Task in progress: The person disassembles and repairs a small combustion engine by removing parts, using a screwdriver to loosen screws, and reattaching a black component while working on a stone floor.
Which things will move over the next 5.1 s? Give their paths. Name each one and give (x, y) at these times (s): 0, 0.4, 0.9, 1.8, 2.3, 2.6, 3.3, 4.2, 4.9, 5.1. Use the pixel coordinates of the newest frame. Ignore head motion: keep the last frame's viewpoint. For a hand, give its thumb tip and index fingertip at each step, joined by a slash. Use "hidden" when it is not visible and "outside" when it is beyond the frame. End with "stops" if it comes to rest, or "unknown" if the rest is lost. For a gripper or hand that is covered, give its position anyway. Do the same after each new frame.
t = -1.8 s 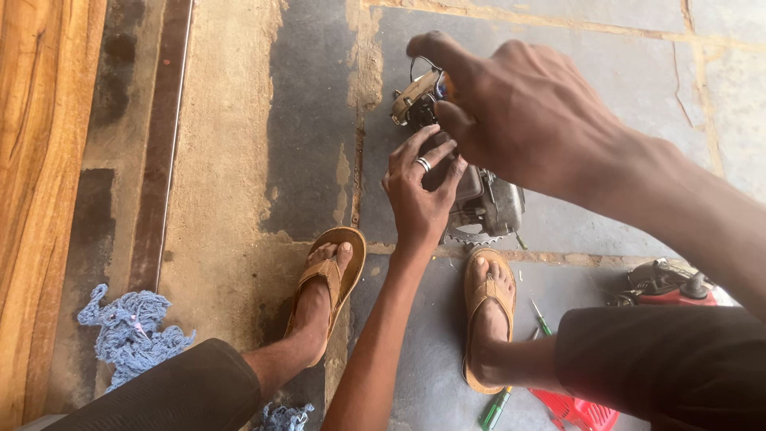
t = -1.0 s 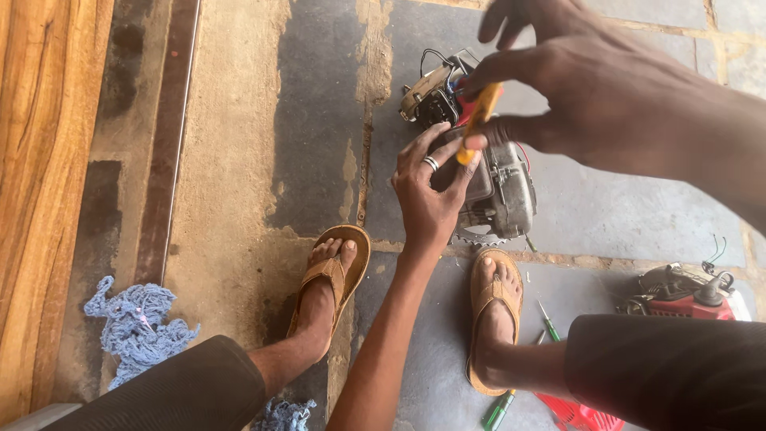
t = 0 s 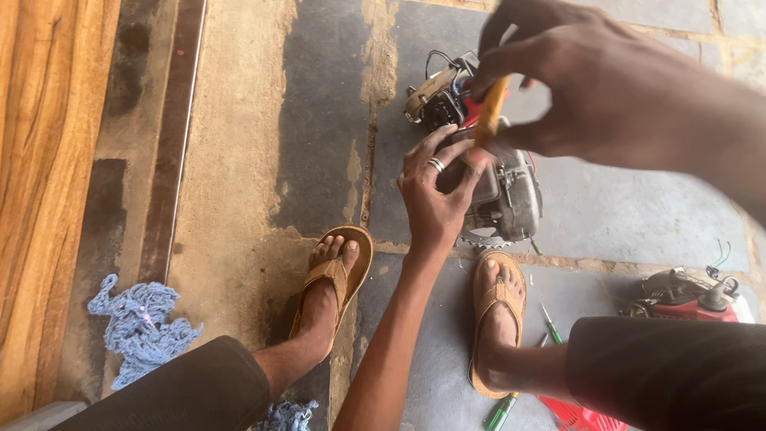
yellow T-handle wrench: (488, 116) (480, 132) (474, 135) (434, 126) (459, 140) (457, 135) (453, 120) (463, 159) (474, 127) (474, 128)
left hand: (486, 161)/(470, 141) (479, 164)/(468, 140) (481, 166)/(467, 146) (452, 160)/(433, 150) (463, 164)/(447, 148) (466, 162)/(449, 148) (469, 162)/(453, 152) (470, 165)/(456, 145) stops
right hand: (478, 151)/(473, 100) (468, 139)/(449, 99) (455, 131)/(442, 108) (423, 140)/(460, 88) (437, 133)/(437, 127) (441, 121)/(454, 113) (442, 104)/(415, 82) (431, 141)/(447, 116) (455, 137)/(447, 83) (452, 109)/(459, 96)

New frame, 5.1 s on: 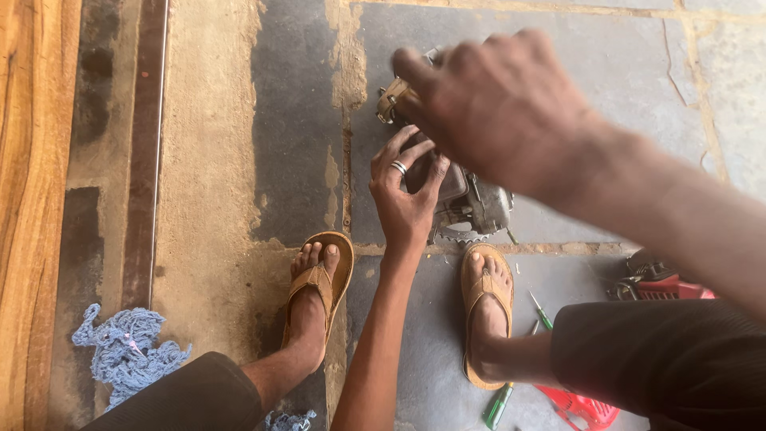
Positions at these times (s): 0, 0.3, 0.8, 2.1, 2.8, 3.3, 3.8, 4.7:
yellow T-handle wrench: (436, 128) (437, 129) (432, 141) (439, 111) (428, 103) (421, 97) (436, 111) (434, 136)
left hand: (449, 161)/(435, 144) (447, 160)/(432, 146) (449, 161)/(433, 143) (465, 171)/(430, 135) (459, 171)/(422, 133) (462, 168)/(424, 133) (463, 168)/(423, 130) (458, 172)/(424, 137)
right hand: (416, 110)/(423, 96) (422, 142)/(404, 100) (418, 152)/(387, 121) (452, 128)/(440, 89) (401, 117)/(410, 94) (415, 120)/(424, 87) (425, 127)/(450, 108) (412, 162)/(407, 114)

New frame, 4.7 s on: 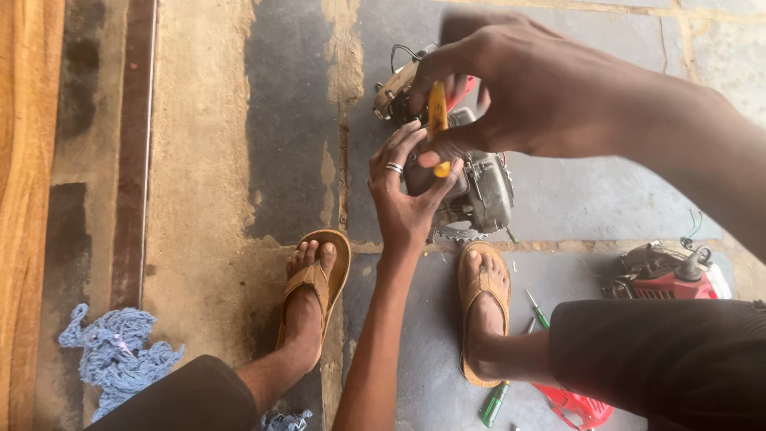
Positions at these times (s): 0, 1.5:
right hand: (415, 154)/(410, 105) (416, 143)/(388, 92)

